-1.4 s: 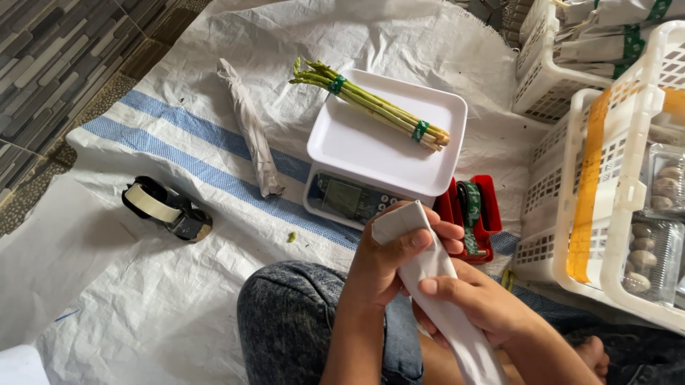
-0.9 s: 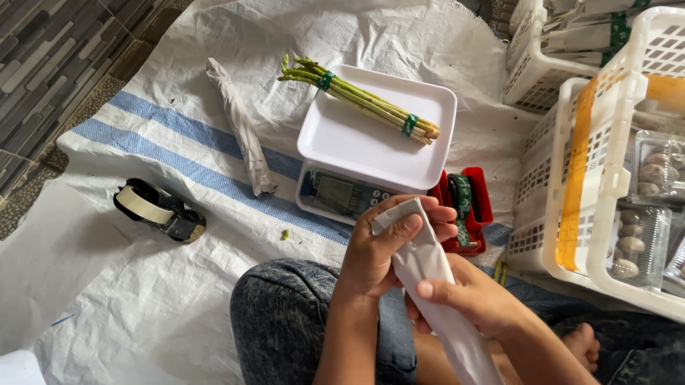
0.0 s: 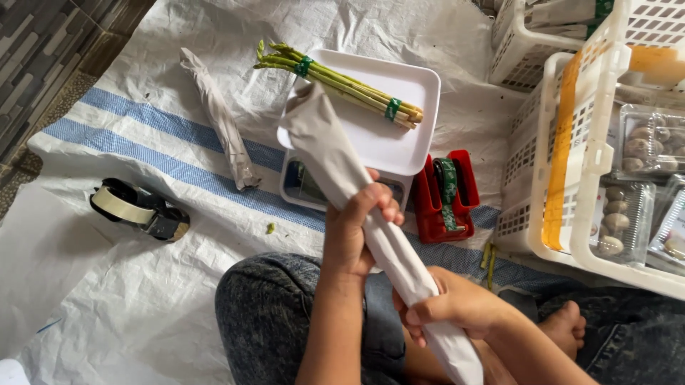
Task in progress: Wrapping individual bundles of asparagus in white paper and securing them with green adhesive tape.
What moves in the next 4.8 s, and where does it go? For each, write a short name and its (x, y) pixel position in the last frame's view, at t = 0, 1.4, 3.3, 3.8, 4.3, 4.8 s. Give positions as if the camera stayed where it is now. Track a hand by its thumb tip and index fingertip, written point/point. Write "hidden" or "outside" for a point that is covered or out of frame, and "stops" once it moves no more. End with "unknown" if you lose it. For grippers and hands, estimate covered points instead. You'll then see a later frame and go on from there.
paper-wrapped asparagus bundle: (383, 235) (478, 166) hidden (430, 235) (432, 231) (410, 221)
strip of green printed tape: hidden hidden (437, 208) (448, 209) (449, 216) (449, 223)
left hand: (384, 193)/(380, 176) (431, 227)/(430, 218) (423, 224)/(434, 228) (437, 228)/(447, 234) (438, 237)/(449, 243) (441, 245)/(449, 251)
right hand: (415, 317)/(405, 306) (465, 215)/(459, 208) unknown

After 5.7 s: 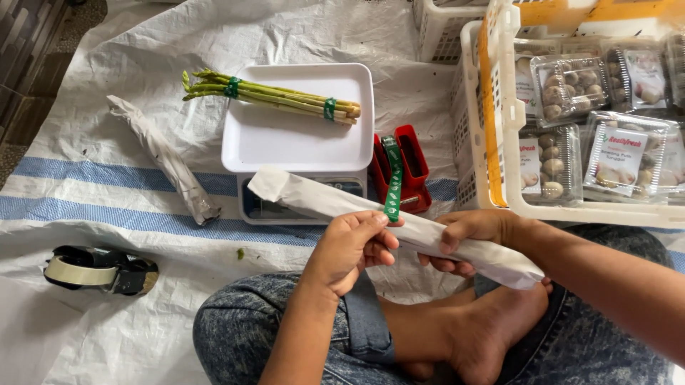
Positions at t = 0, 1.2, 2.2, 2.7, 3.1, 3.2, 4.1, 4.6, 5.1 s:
paper-wrapped asparagus bundle: (396, 226) (392, 222) (394, 219) (401, 236) (418, 250) (419, 252) (435, 283) (428, 278) (412, 291)
strip of green printed tape: (394, 198) (396, 217) (395, 211) (400, 230) (412, 242) (413, 245) (415, 262) (416, 265) (425, 271)
left hand: (382, 217)/(391, 220) (388, 245)/(401, 248) (396, 234)/(396, 233) (405, 264)/(408, 276) (388, 220)/(388, 210) (396, 225)/(393, 217) (406, 212)/(410, 222) (409, 216)/(411, 233) (425, 247)/(435, 206)
right hand: (445, 250)/(436, 263) (438, 251)/(433, 253) (434, 250)/(420, 244) (440, 267)/(435, 264) (461, 275)/(444, 274) (463, 279)/(452, 280) (475, 306)/(459, 304) (474, 303)/(462, 304) (495, 319)/(476, 289)

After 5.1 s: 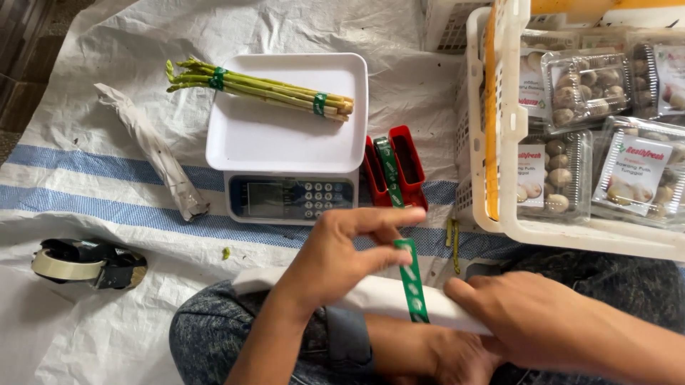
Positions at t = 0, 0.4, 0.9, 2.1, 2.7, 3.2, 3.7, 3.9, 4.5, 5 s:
paper-wrapped asparagus bundle: (401, 301) (425, 359) (425, 364) (383, 230) (373, 247) (368, 279) (399, 294) (406, 285) (414, 311) (416, 307)
strip of green printed tape: (412, 283) (434, 341) (440, 361) (435, 293) (418, 290) (409, 325) (440, 342) (448, 334) (441, 344) (442, 343)
left hand: (410, 262)/(421, 219) (423, 294)/(437, 287) (434, 332)/(433, 335) (416, 324)/(398, 342) (424, 307)/(401, 324) (320, 236)/(295, 214) (338, 220)/(336, 212) (351, 223)/(348, 214) (348, 223)/(350, 201) (353, 222)/(350, 200)
right hand: (486, 333)/(468, 301) (518, 335)/(508, 318) (520, 360)/(452, 324) (477, 371)/(427, 296) (455, 370)/(420, 293) unknown

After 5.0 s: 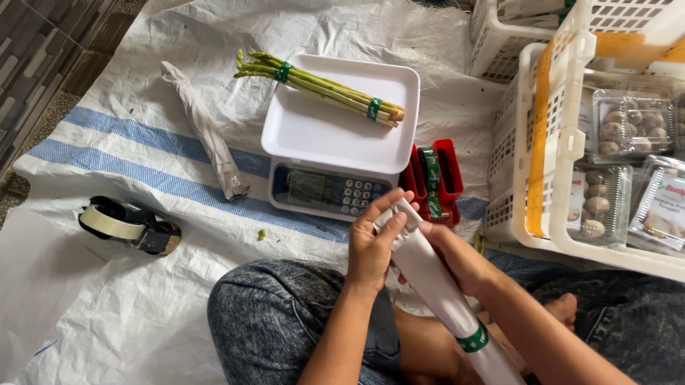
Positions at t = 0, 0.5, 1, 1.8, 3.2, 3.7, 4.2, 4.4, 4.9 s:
paper-wrapped asparagus bundle: (449, 303) (450, 303) (453, 307) (451, 305) (453, 307) (462, 325) (471, 331) (469, 331) (460, 329)
left hand: (402, 213)/(399, 192) (403, 212)/(413, 199) (402, 208)/(418, 200) (397, 208)/(416, 201) (402, 214)/(412, 198) (407, 227)/(407, 209) (410, 232)/(408, 213) (409, 234)/(407, 215) (402, 232)/(400, 215)
right hand: (417, 230)/(398, 227) (408, 213)/(401, 228) (395, 228)/(399, 249) (400, 213)/(396, 242) (578, 293)/(548, 285) outside outside outside outside

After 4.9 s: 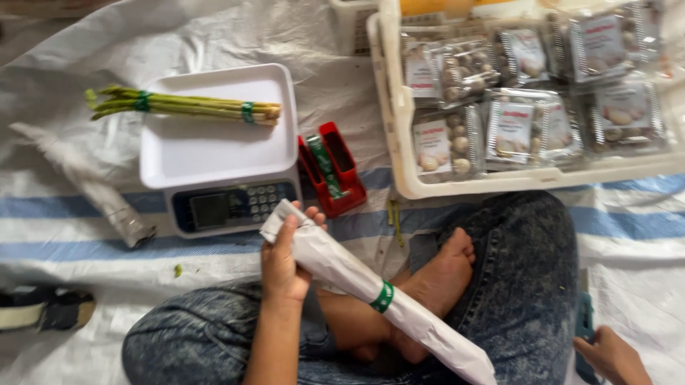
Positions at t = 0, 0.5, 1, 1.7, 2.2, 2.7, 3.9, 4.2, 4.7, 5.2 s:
paper-wrapped asparagus bundle: (375, 292) (361, 284) (328, 293) (299, 298) (66, 327) (56, 315) (114, 340) (114, 348) (94, 360) (113, 353)
strip of green printed tape: (383, 297) (376, 301) (352, 319) (319, 323) (90, 329) (70, 312) (134, 348) (133, 358) (113, 372) (128, 363)
left hand: (296, 220)/(295, 204) (285, 210)/(293, 193) (249, 211)/(266, 225) (199, 236)/(224, 216) (16, 364)/outside (23, 349)/(4, 352) (43, 352)/(51, 342) (58, 348)/(68, 343) (64, 356)/(71, 350) (54, 362)/(57, 360)

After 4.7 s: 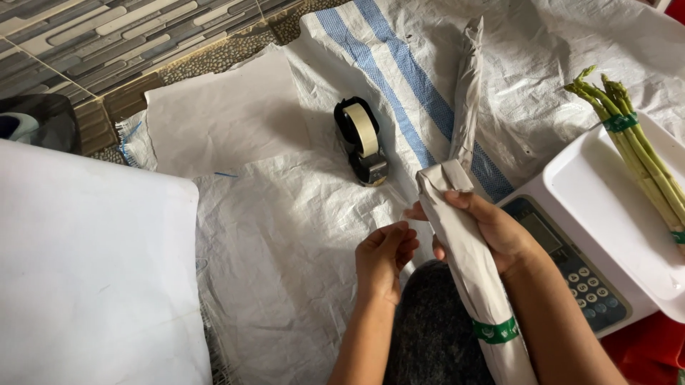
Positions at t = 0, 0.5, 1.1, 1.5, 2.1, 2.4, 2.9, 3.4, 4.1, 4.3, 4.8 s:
paper-wrapped asparagus bundle: (485, 299) (488, 305) (483, 300) (476, 304) (492, 252) (538, 202) (507, 184) (488, 165) (498, 164) (501, 167) (505, 171)
left hand: (403, 229)/(406, 229) (402, 228)/(403, 229) (414, 223)/(413, 218) (426, 184)/(402, 179) (386, 203)/(393, 199) (387, 213)/(393, 209) (388, 224)/(395, 222) (381, 232)/(389, 225) (386, 226)/(389, 232) (390, 218)/(390, 222) (385, 233)/(384, 235)
right hand: (445, 183)/(428, 211) (450, 225)/(438, 232) (456, 180)/(428, 184) (438, 190)/(434, 196) (422, 198)/(432, 218) (403, 202)/(418, 204) (389, 203)/(406, 217) (390, 198)/(403, 206) (394, 186)/(394, 198) (379, 191)/(396, 200) (393, 191)/(394, 193)

